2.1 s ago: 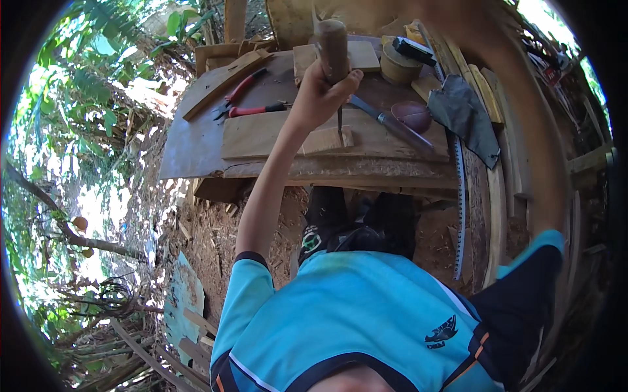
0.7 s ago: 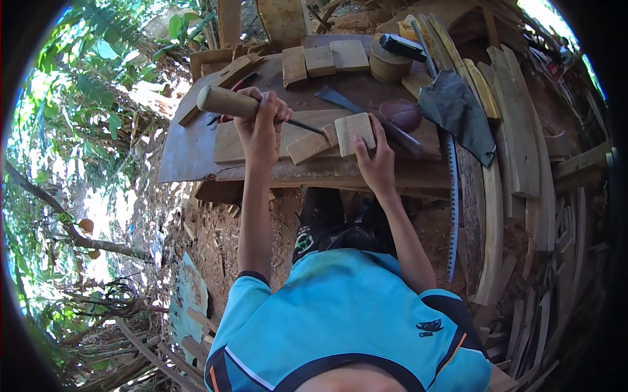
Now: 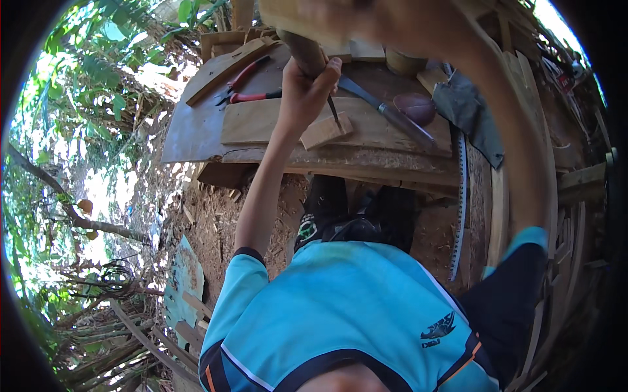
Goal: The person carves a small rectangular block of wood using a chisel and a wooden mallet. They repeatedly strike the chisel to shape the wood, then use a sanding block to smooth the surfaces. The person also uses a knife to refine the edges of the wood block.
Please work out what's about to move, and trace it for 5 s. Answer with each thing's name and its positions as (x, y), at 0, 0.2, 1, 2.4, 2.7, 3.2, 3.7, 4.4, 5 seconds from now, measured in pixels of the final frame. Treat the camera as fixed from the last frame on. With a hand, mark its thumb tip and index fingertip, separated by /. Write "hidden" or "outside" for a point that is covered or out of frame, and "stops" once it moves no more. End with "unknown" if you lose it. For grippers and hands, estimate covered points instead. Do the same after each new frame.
chisel with wooden handle: (315, 67) (319, 63) (270, 108) (322, 63) (326, 61) (355, 61) (282, 86) (294, 72) (339, 64)
thick wooden mallet block: (294, 16) (316, 38) (350, 79) (374, 79) (394, 22) (381, 55) (372, 77) (373, 77) (377, 75)
small notched wood block: (326, 131) (326, 131) (332, 135) (336, 125) (346, 122) (346, 122) (337, 127) (335, 127) (342, 130)
left hand: (335, 64)/(327, 64) (344, 63)/(338, 64) (259, 92)/(256, 99) (345, 63)/(336, 61) (351, 66)/(345, 63) (372, 70)/(368, 64) (283, 67)/(277, 76) (316, 60)/(303, 65) (361, 63)/(350, 64)

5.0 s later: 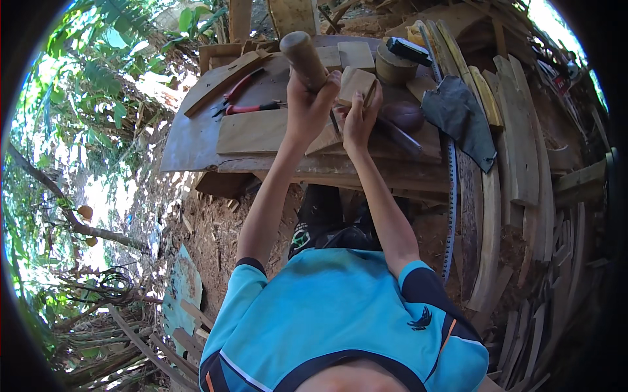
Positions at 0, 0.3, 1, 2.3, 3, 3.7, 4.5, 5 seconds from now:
chisel with wooden handle: (315, 78) (330, 77) (290, 96) (414, 115) (389, 88) (371, 86) (358, 77) (348, 78)
thick wooden mallet block: (356, 86) (381, 12) (398, 53) (402, 96) stops
small notched wood block: (325, 141) (328, 138) (328, 138) (335, 132) (327, 133) stops
left hand: (336, 75)/(326, 78) (348, 79)/(340, 83) (309, 89)/(300, 91) (337, 142)/(335, 120) (330, 144)/(327, 128) (332, 143)/(327, 126) (330, 139)/(328, 121) (331, 141)/(328, 127)
right hand: (362, 92)/(378, 82) outside (408, 54)/(407, 31) (417, 86)/(426, 91) (397, 49)/(412, 44) (366, 48)/(390, 46) (334, 55)/(353, 45) (326, 67)/(340, 54)

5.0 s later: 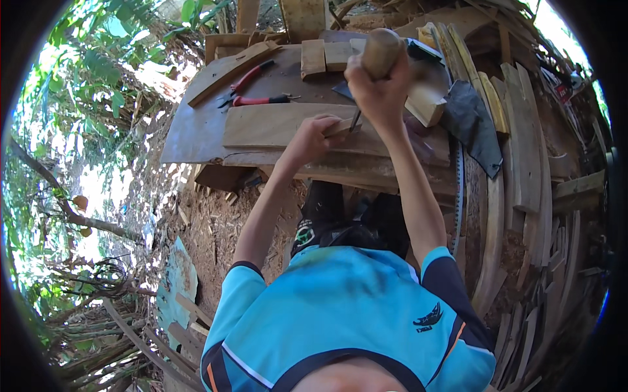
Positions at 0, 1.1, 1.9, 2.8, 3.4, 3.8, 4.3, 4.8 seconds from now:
chisel with wooden handle: (371, 76) (410, 100) (405, 103) (386, 74) (400, 93) (395, 93) (370, 83) (318, 89)
small notched wood block: (339, 127) (342, 127) (346, 130) (345, 132) (342, 135) (342, 135) (341, 136) (335, 140)
right hand: (350, 63)/(364, 52) (394, 82)/(406, 78) (383, 86)/(394, 82) (373, 53)/(380, 53) (390, 64)/(395, 76) (375, 66)/(389, 70) (339, 64)/(351, 62) (292, 111)/(295, 92)

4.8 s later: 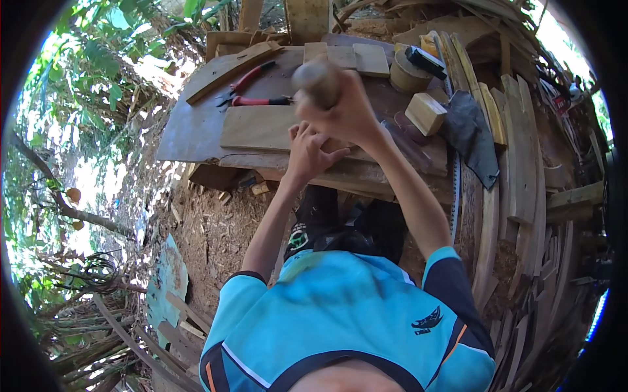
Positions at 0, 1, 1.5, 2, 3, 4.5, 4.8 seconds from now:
chisel with wooden handle: (322, 93) (376, 84) (376, 82) (355, 83) (372, 76) (376, 83) (385, 93)
left hand: (345, 153)/(337, 132) (344, 153)/(345, 133) (343, 153)/(344, 129) (344, 150)/(334, 126) (341, 148)/(341, 128) (335, 146)/(339, 125) (333, 147)/(340, 125)
right hand: (294, 114)/(298, 95) (349, 70)/(358, 71) (348, 71)/(356, 67) (330, 73)/(335, 65) (341, 73)/(349, 74) (347, 69)/(362, 61) (348, 86)/(362, 74)

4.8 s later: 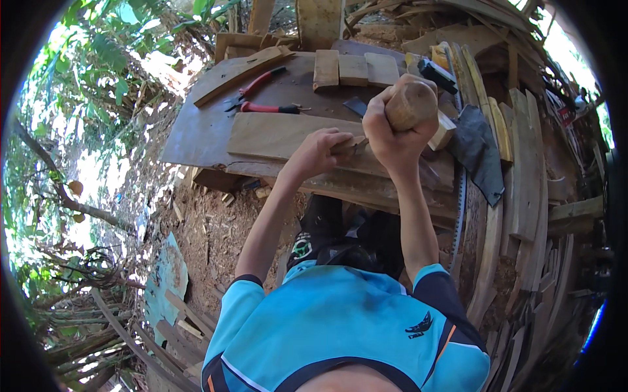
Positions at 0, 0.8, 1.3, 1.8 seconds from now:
chisel with wooden handle: (402, 113) (445, 120) (405, 119) (383, 115)
left hand: (343, 158)/(351, 137) (347, 160)/(351, 139) (346, 157)/(350, 142) (333, 156)/(340, 142)
right hand: (365, 103)/(381, 91) (402, 107)/(422, 87) (376, 104)/(389, 95) (356, 123)/(373, 99)

